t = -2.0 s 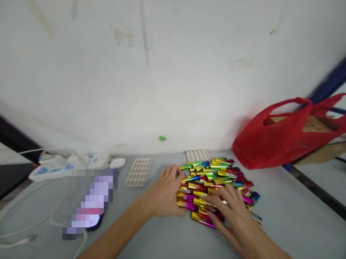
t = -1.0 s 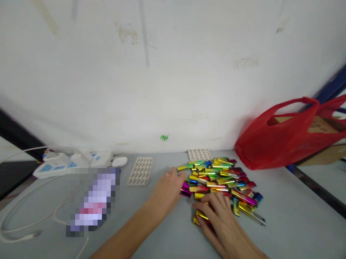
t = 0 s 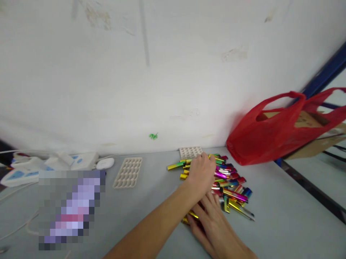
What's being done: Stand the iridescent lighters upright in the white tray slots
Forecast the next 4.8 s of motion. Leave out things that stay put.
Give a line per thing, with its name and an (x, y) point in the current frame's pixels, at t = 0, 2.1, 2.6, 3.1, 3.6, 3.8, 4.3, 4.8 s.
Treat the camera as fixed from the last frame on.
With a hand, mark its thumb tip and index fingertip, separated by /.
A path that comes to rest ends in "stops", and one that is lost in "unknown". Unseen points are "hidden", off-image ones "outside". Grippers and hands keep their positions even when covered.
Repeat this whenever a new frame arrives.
pink and gold lighter: hidden (203, 233) (205, 220) (205, 220) (208, 222) (208, 223) (203, 230) (194, 207)
left hand: (210, 172)/(212, 162) (206, 169)/(209, 168) (167, 180)/(171, 175) (190, 223)/(189, 225) (200, 239)/(202, 227) (200, 235)/(202, 224) (201, 236)/(197, 227) (191, 214)/(193, 205)
right hand: (192, 216)/(184, 210) (200, 235)/(196, 231) (218, 202)/(212, 193) (215, 183)/(209, 176) (216, 167)/(211, 161) (218, 165)/(212, 157) (208, 165)/(204, 163) (206, 171)/(201, 169)

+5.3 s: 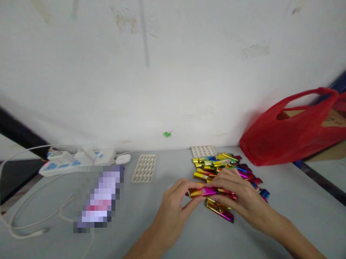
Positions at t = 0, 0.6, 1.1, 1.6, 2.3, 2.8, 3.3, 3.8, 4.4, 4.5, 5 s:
white slotted tray: (144, 168) (145, 165) (156, 170) (177, 204) (185, 211) (188, 222) (190, 221) (191, 221) (187, 222) (184, 223) (182, 222)
magenta and gold lighter: (221, 212) (221, 212) (221, 212) (221, 212) (221, 212) (221, 212) (221, 212) (225, 219) (203, 214) (201, 213) (202, 181)
pink and gold lighter: (203, 192) (225, 166) hidden hidden hidden hidden hidden hidden hidden hidden hidden
left hand: (204, 197)/(204, 191) (164, 170)/(159, 159) (166, 176)/(163, 170) (177, 187)/(174, 176) (179, 186)/(178, 187) (173, 202)/(182, 198) (186, 196)/(186, 184) (186, 195)/(187, 186) (184, 196)/(187, 192) stops
right hand: (212, 199)/(204, 189) (233, 168)/(228, 164) (207, 168)/(203, 169) (187, 187)/(182, 187) (187, 191)/(184, 193) (188, 192)/(185, 192) (202, 188)/(206, 191) (213, 209)/(213, 209) (206, 218)/(204, 213) (202, 215)/(202, 212) (204, 165)/(207, 171)

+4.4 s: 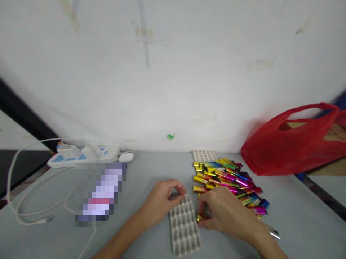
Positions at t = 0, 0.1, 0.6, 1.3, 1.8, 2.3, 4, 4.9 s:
magenta and gold lighter: (201, 217) (199, 215) (203, 184) (204, 177) (198, 185) (196, 187) hidden (180, 195)
left hand: (183, 198)/(186, 195) (182, 199)/(186, 195) (183, 198)/(185, 196) (183, 197)/(185, 196) (182, 197)/(184, 196) (184, 196)/(184, 195) (183, 196)/(183, 195) (187, 218)/(181, 201)
right hand: (203, 222)/(201, 218) (200, 219)/(199, 216) (206, 169)/(207, 176) (203, 178)/(199, 177) (202, 175)/(188, 188) (197, 180)/(187, 179) unknown

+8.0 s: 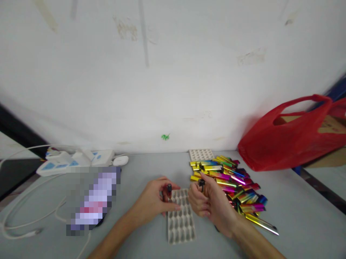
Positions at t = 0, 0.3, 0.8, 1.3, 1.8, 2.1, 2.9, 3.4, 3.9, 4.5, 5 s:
silver and gold lighter: (201, 186) (199, 189) (196, 190) (197, 190) (187, 188) (180, 192) (177, 195) stops
red and gold lighter: hidden hidden hidden hidden hidden hidden hidden (198, 188) (199, 181) (192, 186) (199, 186)
left hand: (183, 210)/(179, 192) (183, 210)/(179, 193) (183, 210)/(179, 192) (183, 210)/(180, 193) (181, 206)/(177, 194) (181, 206)/(177, 196) (180, 205)/(176, 197) stops
right hand: (198, 174)/(204, 199) (194, 179)/(202, 200) (195, 179)/(199, 203) (194, 178)/(197, 200) (185, 189)/(183, 191) (180, 193)/(177, 188) (177, 199)/(173, 191) (196, 187)/(195, 186) (193, 181)/(196, 183) (192, 184)/(185, 180) (198, 174)/(202, 197)

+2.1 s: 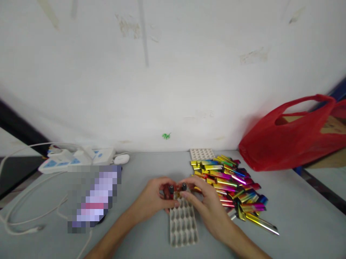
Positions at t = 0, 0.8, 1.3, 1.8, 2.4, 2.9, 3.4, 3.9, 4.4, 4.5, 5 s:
red and gold lighter: hidden hidden (199, 187) (200, 180) (194, 185) (201, 185) (201, 188) (198, 190) (198, 190) (197, 190) (184, 194)
right hand: (181, 192)/(179, 187) (178, 197)/(174, 190) (196, 186)/(196, 185) (194, 180)/(197, 182) (194, 182)/(186, 178) (200, 173)/(203, 196) (197, 178)/(205, 200) (196, 178)/(201, 201) (194, 180)/(200, 200) (194, 177)/(196, 199) (187, 188)/(182, 186)

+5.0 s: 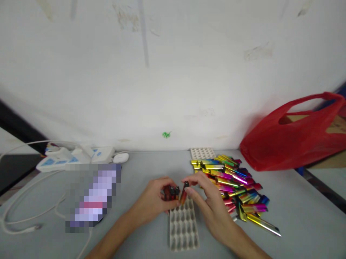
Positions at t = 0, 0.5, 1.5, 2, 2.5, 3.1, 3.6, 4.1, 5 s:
white slotted tray: (183, 222) (183, 222) (182, 220) (182, 217) (179, 212) stops
magenta and gold lighter: (172, 194) (173, 193) (172, 193) (172, 191) (169, 188) stops
silver and gold lighter: (177, 194) (178, 193) (177, 193) (176, 191) (173, 187) stops
red and gold lighter: (184, 194) (182, 193) (181, 193) (181, 191) (178, 187) stops
silver and gold lighter: hidden hidden (219, 222) (196, 188) (198, 183) (199, 185) (200, 186) (196, 187) (188, 182)
left hand: (182, 203)/(178, 196) (182, 203)/(177, 197) (183, 202)/(179, 197) (183, 200)/(179, 196) (179, 194)/(173, 194) stops
right hand: (187, 188)/(182, 186) (182, 193)/(177, 191) (215, 226)/(216, 223) (199, 177)/(200, 179) (194, 186)/(190, 180) (197, 173)/(201, 195) (197, 176)/(203, 197) (194, 175)/(199, 198) (189, 181)/(184, 182)

